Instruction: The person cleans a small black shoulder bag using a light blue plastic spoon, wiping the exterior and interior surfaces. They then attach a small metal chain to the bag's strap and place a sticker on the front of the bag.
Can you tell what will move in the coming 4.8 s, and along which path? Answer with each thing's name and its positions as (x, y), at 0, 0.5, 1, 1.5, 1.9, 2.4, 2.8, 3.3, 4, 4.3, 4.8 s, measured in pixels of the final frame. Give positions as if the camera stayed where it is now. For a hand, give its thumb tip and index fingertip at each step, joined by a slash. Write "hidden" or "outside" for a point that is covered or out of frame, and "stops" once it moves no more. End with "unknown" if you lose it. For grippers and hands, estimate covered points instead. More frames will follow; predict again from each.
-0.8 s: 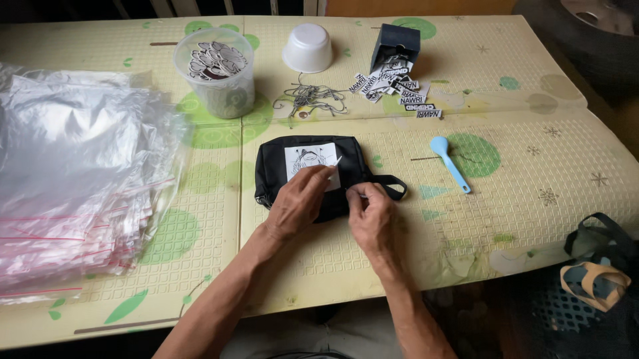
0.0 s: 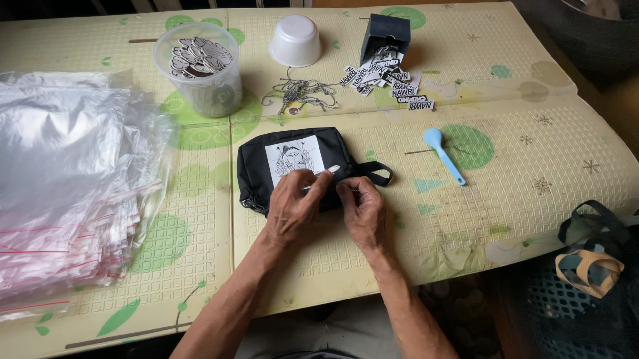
white printed die-cut tag: (330, 171) (328, 170) (335, 180) (333, 179) (334, 180) (336, 183) (335, 187) (334, 190) (335, 190) (336, 191) hidden
left hand: (320, 185)/(326, 176) (322, 179)/(326, 170) (324, 189)/(332, 181) (324, 189)/(331, 182) (324, 190)/(331, 183) (325, 191)/(332, 187) (322, 194)/(332, 190) (335, 206)/(335, 193) (330, 185)/(326, 158) (331, 184)/(331, 165) (335, 188)/(333, 184)

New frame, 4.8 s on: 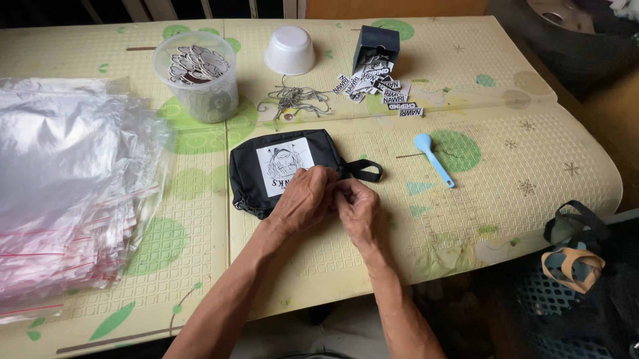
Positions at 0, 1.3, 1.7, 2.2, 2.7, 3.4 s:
right hand: (334, 188)/(328, 187) (348, 188)/(342, 190) (341, 191)/(340, 186) (334, 186)/(329, 181) (331, 188)/(333, 183) (341, 198)/(336, 191)

